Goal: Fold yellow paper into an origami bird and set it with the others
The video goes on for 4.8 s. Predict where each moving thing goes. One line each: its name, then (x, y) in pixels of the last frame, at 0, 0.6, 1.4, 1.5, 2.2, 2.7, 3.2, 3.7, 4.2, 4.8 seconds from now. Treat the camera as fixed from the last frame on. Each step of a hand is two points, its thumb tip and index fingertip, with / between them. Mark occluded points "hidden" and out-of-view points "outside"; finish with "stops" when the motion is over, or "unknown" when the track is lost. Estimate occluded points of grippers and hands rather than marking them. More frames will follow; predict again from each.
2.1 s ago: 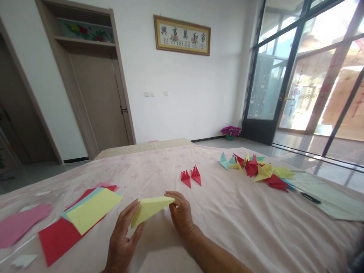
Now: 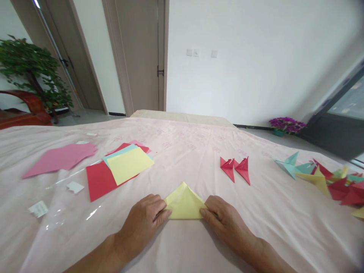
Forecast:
left hand: (169, 209)/(160, 220) (168, 205)/(171, 191) (168, 205)/(169, 194) (167, 204)/(169, 196) (169, 205)/(171, 196) (168, 206)/(173, 198) (173, 220)/(185, 216) (171, 228)/(185, 219) (147, 227)/(166, 221) (165, 221)/(165, 203)
right hand: (202, 208)/(209, 222) (203, 205)/(193, 201) (204, 202)/(194, 198) (204, 202)/(194, 198) (204, 202)/(194, 197) (204, 202)/(194, 199) (199, 208)/(194, 205) (195, 225)/(190, 223) (220, 221)/(213, 227) (219, 217)/(213, 192)

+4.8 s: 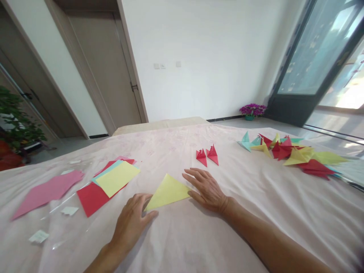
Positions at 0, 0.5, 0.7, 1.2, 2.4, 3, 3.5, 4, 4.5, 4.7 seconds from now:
yellow origami paper: (168, 193) (169, 193) (170, 194) (160, 191) (175, 187) (179, 189) (176, 188) (175, 185) (170, 189) (170, 191)
left hand: (153, 209)/(152, 197) (150, 202)/(150, 202) (148, 201)/(148, 200) (127, 194)/(137, 185) (167, 189)/(168, 178) (170, 196)/(174, 181) (165, 190)/(171, 181) (156, 179)/(153, 170) (158, 179)/(152, 170) (160, 181)/(154, 170)
right hand: (190, 192)/(183, 176) (191, 196)/(182, 178) (190, 197)/(184, 176) (183, 194)/(183, 171) (190, 178)/(185, 178) (195, 183)/(188, 181) (192, 192)/(186, 183) (189, 189)/(189, 183) (193, 188)/(182, 186) (193, 189)/(182, 189)

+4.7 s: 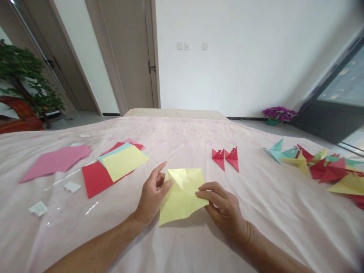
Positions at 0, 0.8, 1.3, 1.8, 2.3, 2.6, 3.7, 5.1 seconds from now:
yellow origami paper: (182, 194) (190, 203) (192, 185) (195, 189) (193, 193) (197, 190) (182, 183) (187, 180)
left hand: (172, 180)/(165, 163) (181, 198)/(185, 180) (156, 175)/(166, 167) (181, 192)/(180, 176) (183, 190)/(175, 181) (187, 194)/(181, 186) (178, 181)/(175, 182) (183, 185)/(180, 186)
right hand: (210, 198)/(197, 196) (207, 207)/(193, 207) (207, 187)/(204, 186) (207, 183)/(201, 188) (200, 186)/(195, 193) (202, 184)/(197, 191) (201, 198)/(197, 179) (195, 187)/(193, 182)

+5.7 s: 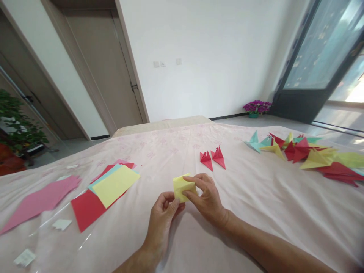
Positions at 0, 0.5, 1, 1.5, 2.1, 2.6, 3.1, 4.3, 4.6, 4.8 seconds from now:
yellow origami paper: (183, 188) (175, 184) (176, 186) (180, 191) (183, 188) (183, 187) (179, 181) (184, 183) stops
left hand: (179, 198)/(178, 197) (172, 194)/(169, 195) (179, 197)/(176, 190) (173, 191)/(175, 193) (182, 199)/(179, 196) (180, 196)/(174, 192) (179, 191)/(176, 191) (179, 190)/(179, 192) stops
right hand: (186, 190)/(184, 178) (185, 190)/(190, 172) (187, 189)/(190, 174) (184, 200)/(182, 181) (187, 194)/(186, 179) (187, 194)/(189, 176) (189, 192)/(195, 171) (194, 195)/(193, 195) (197, 196)/(194, 196) (197, 195)/(196, 194)

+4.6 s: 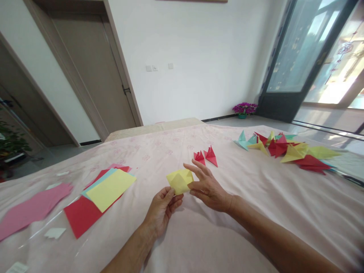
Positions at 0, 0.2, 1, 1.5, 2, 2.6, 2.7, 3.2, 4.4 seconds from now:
right hand: (191, 192)/(189, 192) (192, 191)/(191, 190) (188, 185)/(189, 190) (186, 184)/(189, 180) (187, 190)/(181, 185) (184, 189)/(182, 189) (184, 188)/(183, 189) (183, 189)/(182, 189) (182, 191)/(181, 188)

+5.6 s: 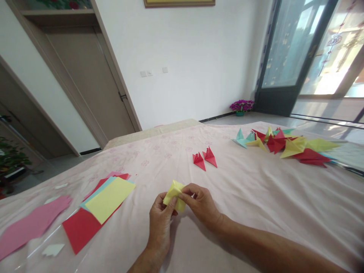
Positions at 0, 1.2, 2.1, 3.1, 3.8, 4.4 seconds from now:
yellow origami paper: (175, 196) (171, 191) (174, 186) stops
left hand: (176, 196)/(174, 197) (178, 199)/(173, 191) (176, 197)/(169, 186) (170, 195)/(162, 194) (172, 196)/(166, 192) (173, 194)/(172, 192)
right hand: (180, 194)/(181, 198) (180, 200)/(177, 196) (186, 195)/(184, 191) (183, 200)/(185, 203) (183, 198)/(188, 207) (187, 193)/(182, 192)

